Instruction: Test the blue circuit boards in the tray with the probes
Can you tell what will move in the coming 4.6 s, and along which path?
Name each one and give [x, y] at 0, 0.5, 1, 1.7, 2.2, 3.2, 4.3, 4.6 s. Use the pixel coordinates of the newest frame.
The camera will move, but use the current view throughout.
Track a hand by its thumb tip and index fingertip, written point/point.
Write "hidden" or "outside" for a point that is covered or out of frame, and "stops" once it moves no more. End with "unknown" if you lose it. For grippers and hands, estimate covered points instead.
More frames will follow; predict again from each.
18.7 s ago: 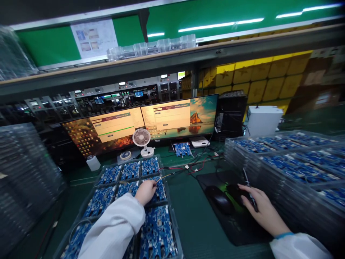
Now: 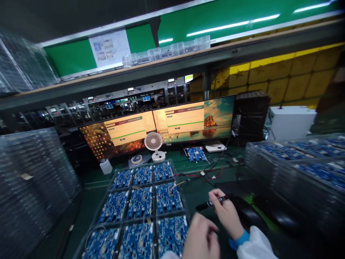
black marker pen: [212, 203] [203, 214] [205, 216] [210, 199] [197, 194] [182, 191] [182, 192] [188, 190]
right hand: [209, 193]/[209, 201] [194, 209]/[197, 217] [197, 212]/[197, 223] [205, 195]/[206, 197] [192, 192]/[193, 192] [176, 189]/[179, 193] [176, 190]/[179, 194] [182, 187]/[185, 191]

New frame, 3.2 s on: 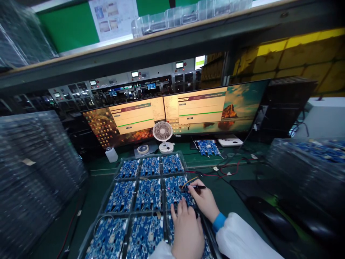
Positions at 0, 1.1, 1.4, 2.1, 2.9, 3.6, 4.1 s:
black marker pen: [195, 187] [195, 188] [203, 186] [206, 196] [211, 212] [222, 220] [221, 201]
left hand: [195, 216]/[194, 211] [195, 216]/[194, 212] [190, 208]/[189, 201] [190, 206]/[194, 204] [206, 217]/[212, 219] [213, 219]/[217, 220] [179, 186]/[178, 182]
right hand: [189, 185]/[191, 189] [188, 186]/[191, 189] [196, 182]/[199, 186] [198, 194]/[202, 198] [215, 192]/[214, 206] [225, 202]/[223, 215] [237, 191]/[230, 198]

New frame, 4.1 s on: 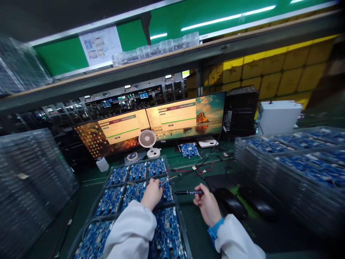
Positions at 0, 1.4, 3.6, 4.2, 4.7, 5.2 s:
black marker pen: [190, 193] hidden [208, 195] [200, 194] [218, 189] [184, 204]
yellow probe cable with white connector: [171, 179] [175, 170] [199, 221] [197, 219] [183, 211] [183, 211]
left hand: [160, 186]/[161, 183] [166, 173]/[168, 171] unknown

